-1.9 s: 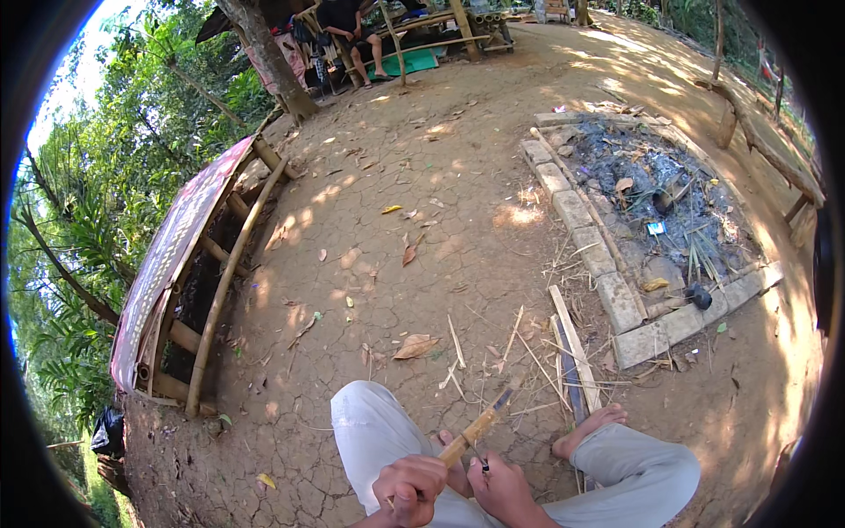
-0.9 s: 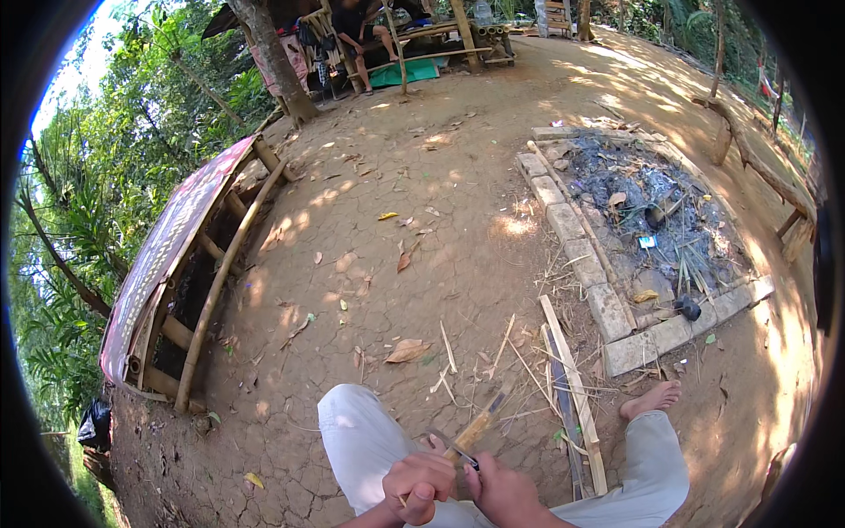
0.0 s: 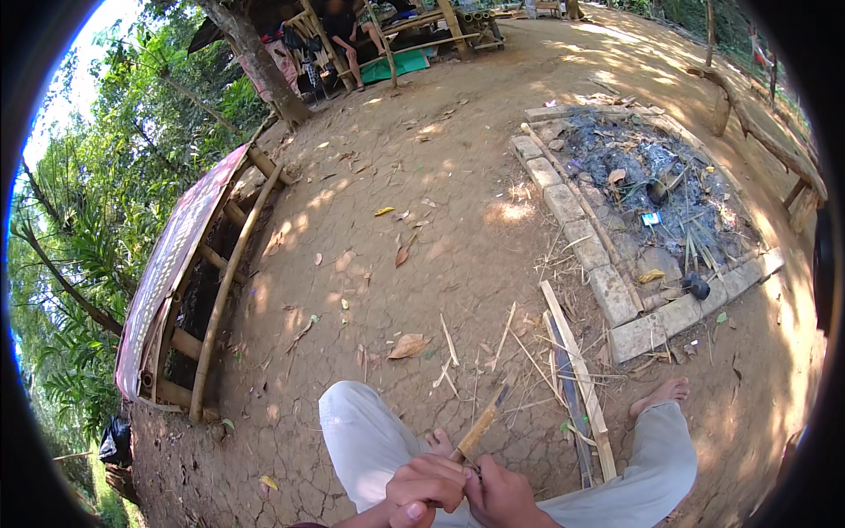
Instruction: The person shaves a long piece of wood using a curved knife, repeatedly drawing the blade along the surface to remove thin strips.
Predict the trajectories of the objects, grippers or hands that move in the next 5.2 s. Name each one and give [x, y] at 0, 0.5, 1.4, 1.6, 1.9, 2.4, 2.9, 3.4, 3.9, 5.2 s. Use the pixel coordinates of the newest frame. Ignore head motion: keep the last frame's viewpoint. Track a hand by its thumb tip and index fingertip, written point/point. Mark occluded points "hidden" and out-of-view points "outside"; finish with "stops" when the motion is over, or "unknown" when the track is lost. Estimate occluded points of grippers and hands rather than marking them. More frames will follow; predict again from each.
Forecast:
long flat wooden strip with a dark patch: [474, 436] [468, 437] [460, 435] [473, 435] [482, 434] [472, 431] [477, 428] [457, 430] [461, 437] [443, 434]
curved knife: [469, 462] [466, 454] [469, 468] [494, 444] [493, 439] [464, 459] [488, 442] [486, 441] [480, 450] [456, 458]
left hand: [413, 521]/[453, 513] [417, 517]/[447, 514] [412, 518]/[438, 518] outside/[442, 526] outside [403, 525]/[420, 527] [401, 523]/[418, 526] [384, 523]/[415, 522] [406, 521]/[432, 510] [382, 501]/[417, 497]
right hand: [463, 478]/[474, 467] [475, 472]/[487, 471] [475, 479]/[488, 479] [488, 467]/[501, 469] [497, 454]/[508, 458] [472, 479]/[485, 481] [487, 459]/[497, 463] [483, 461]/[493, 467] [479, 467]/[488, 475] [458, 476]/[469, 483]

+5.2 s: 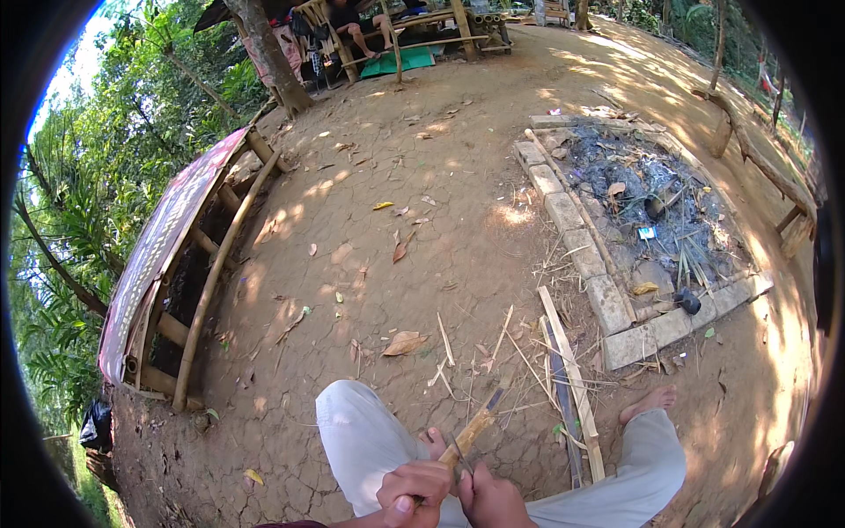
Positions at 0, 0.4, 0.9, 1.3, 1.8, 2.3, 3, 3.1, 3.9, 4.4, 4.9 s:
long flat wooden strip with a dark patch: [466, 437] [459, 441] [475, 440] [477, 442] [474, 439] [474, 446] [490, 450] [488, 443] [462, 433] [473, 435] [478, 433]
curved knife: [462, 459] [480, 457] [463, 466] [473, 450] [477, 453] [486, 450] [497, 432] [498, 429] [484, 431] [465, 448] [479, 439]
left hand: [408, 508]/[437, 501] [396, 504]/[422, 502] [418, 518]/[445, 510] outside/[456, 518] [416, 527]/[450, 519] outside/[453, 521] outside/[468, 526] outside/[466, 524] [390, 520]/[424, 514] stops
right hand: [465, 477]/[474, 485] [478, 465]/[486, 471] [465, 488]/[471, 484] [476, 472]/[485, 480] [478, 476]/[482, 480] [489, 469]/[494, 477] [500, 449]/[506, 456] [499, 445]/[505, 452] [486, 445]/[493, 451] [471, 464]/[480, 469] [477, 456]/[485, 462]

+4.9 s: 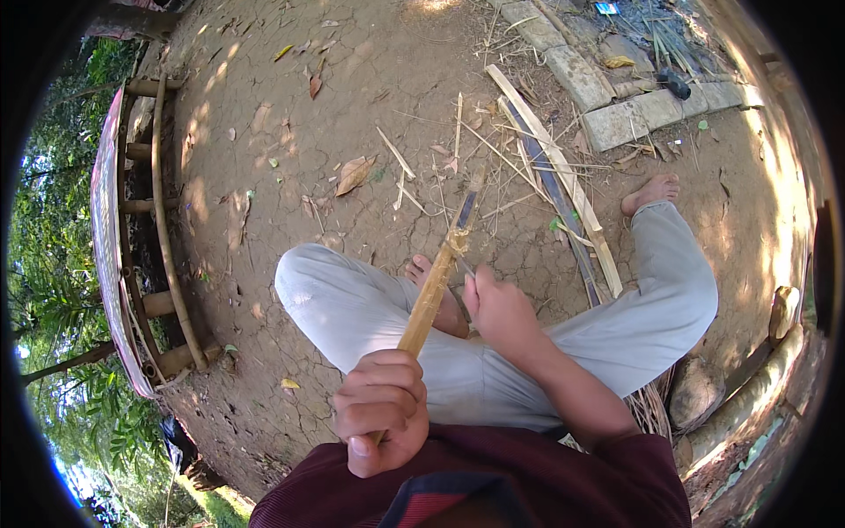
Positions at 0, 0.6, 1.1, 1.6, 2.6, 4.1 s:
long flat wooden strip with a dark patch: [437, 279] [438, 272] [450, 276] [441, 269] [450, 282] [456, 284]
curved knife: [463, 264] [446, 293] [474, 274] [471, 262] [473, 252] [507, 192]
left hand: [356, 445]/[394, 422] [352, 446]/[395, 424] [386, 466]/[418, 435] [349, 451]/[391, 427] [380, 477]/[415, 430] [421, 438]/[450, 407]
right hand: [467, 287]/[479, 290] [461, 319]/[476, 319] [476, 295]/[488, 299] [476, 288]/[489, 291] [479, 273]/[491, 278] [483, 216]/[482, 215]

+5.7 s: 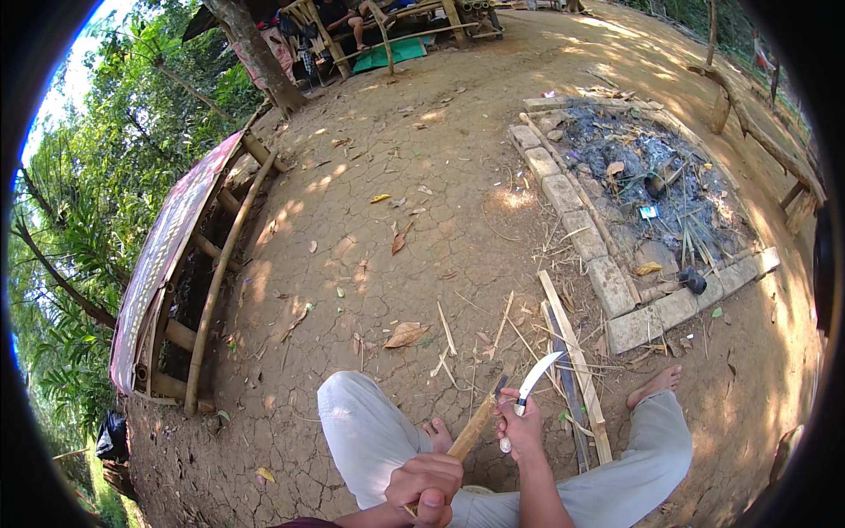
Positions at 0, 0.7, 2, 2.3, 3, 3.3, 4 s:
long flat wooden strip with a dark patch: [474, 428] [472, 429] [476, 430] [472, 430] [461, 410] [453, 417] [462, 430]
curved knife: [531, 379] [512, 376] [536, 378] [534, 378] [436, 447] [456, 429] [481, 412]
left hand: [432, 496]/[451, 496] [441, 496]/[454, 495] [442, 507]/[453, 508] [433, 504]/[447, 504] [338, 461]/[373, 478] [309, 472]/[359, 481] [329, 512]/[379, 505]
right hand: [501, 401]/[503, 394] [492, 400]/[487, 399] [506, 389]/[507, 390] [507, 389]/[507, 392] [448, 460]/[457, 460] [466, 441]/[472, 452] [483, 433]/[493, 442]

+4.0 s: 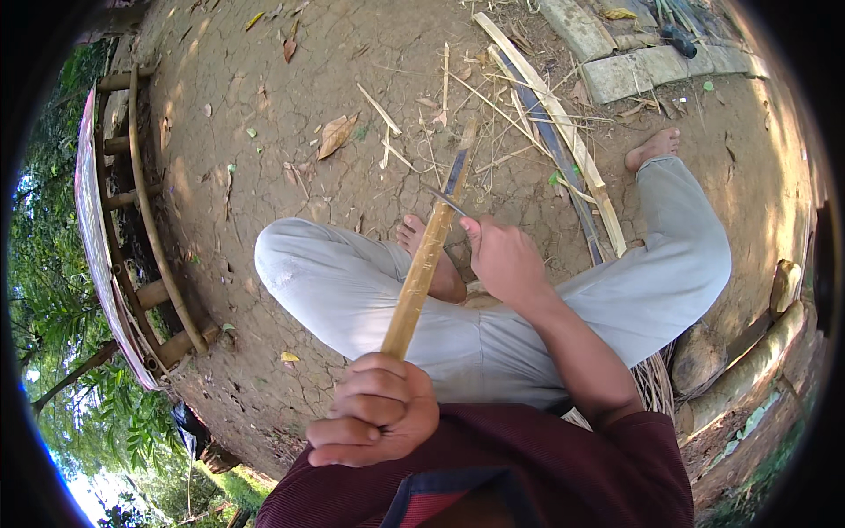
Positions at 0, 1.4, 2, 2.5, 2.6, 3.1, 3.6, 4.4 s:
long flat wooden strip with a dark patch: [425, 257] [419, 261] [433, 251] [379, 245] [379, 240] [401, 231] [437, 235] [434, 261]
curved knife: [450, 203] [458, 202] [471, 150] [462, 151] [463, 150] [428, 259] [420, 307] [436, 229]
left hand: [308, 463]/[355, 429] [312, 460]/[361, 426] [343, 481]/[396, 444] [303, 437]/[345, 390] [296, 432]/[348, 377] [324, 428]/[383, 364] [360, 430]/[406, 378] [345, 459]/[405, 401]
right hand: [463, 233]/[480, 240] [479, 218]/[492, 225] [491, 175]/[493, 181] [470, 171]/[478, 176] [474, 179]/[481, 183] [435, 278]/[436, 266] [440, 319]/[444, 318] [463, 249]/[479, 258]

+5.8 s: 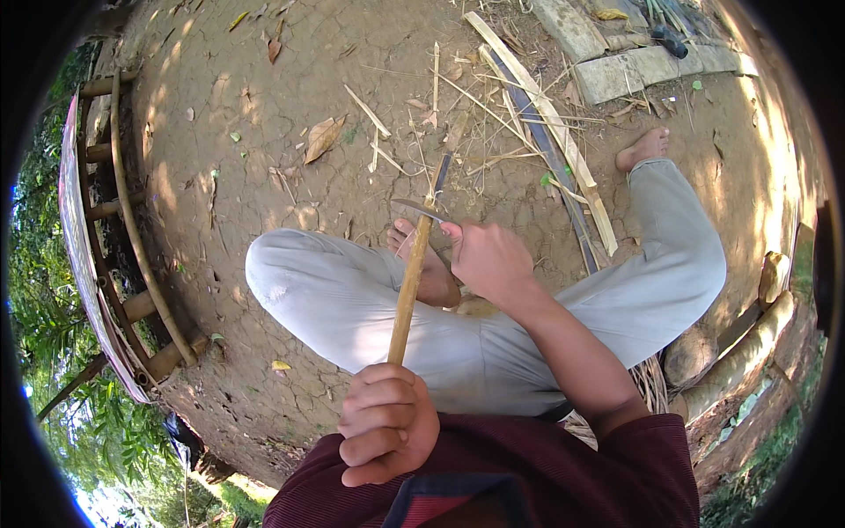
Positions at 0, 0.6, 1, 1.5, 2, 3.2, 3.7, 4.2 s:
long flat wooden strip with a dark patch: [416, 261] [410, 253] [410, 253] [381, 256] [435, 258] [435, 227] [413, 232] [451, 247]
curved knife: [426, 211] [422, 245] [432, 218] [414, 209] [456, 200] [472, 142] [410, 231] [470, 162]
left hand: [346, 488]/[400, 438] [312, 481]/[363, 433] [326, 482]/[380, 437] [283, 429]/[342, 402] [387, 476]/[443, 423] [343, 475]/[406, 432] [288, 455]/[346, 416] [386, 486]/[443, 432]
right hand: [455, 229]/[470, 248] [453, 271]/[458, 266] [458, 243]/[477, 250] [440, 229]/[456, 237] [471, 233]/[483, 235] [489, 169]/[492, 174] [436, 254]/[445, 251] [472, 192]/[481, 194]

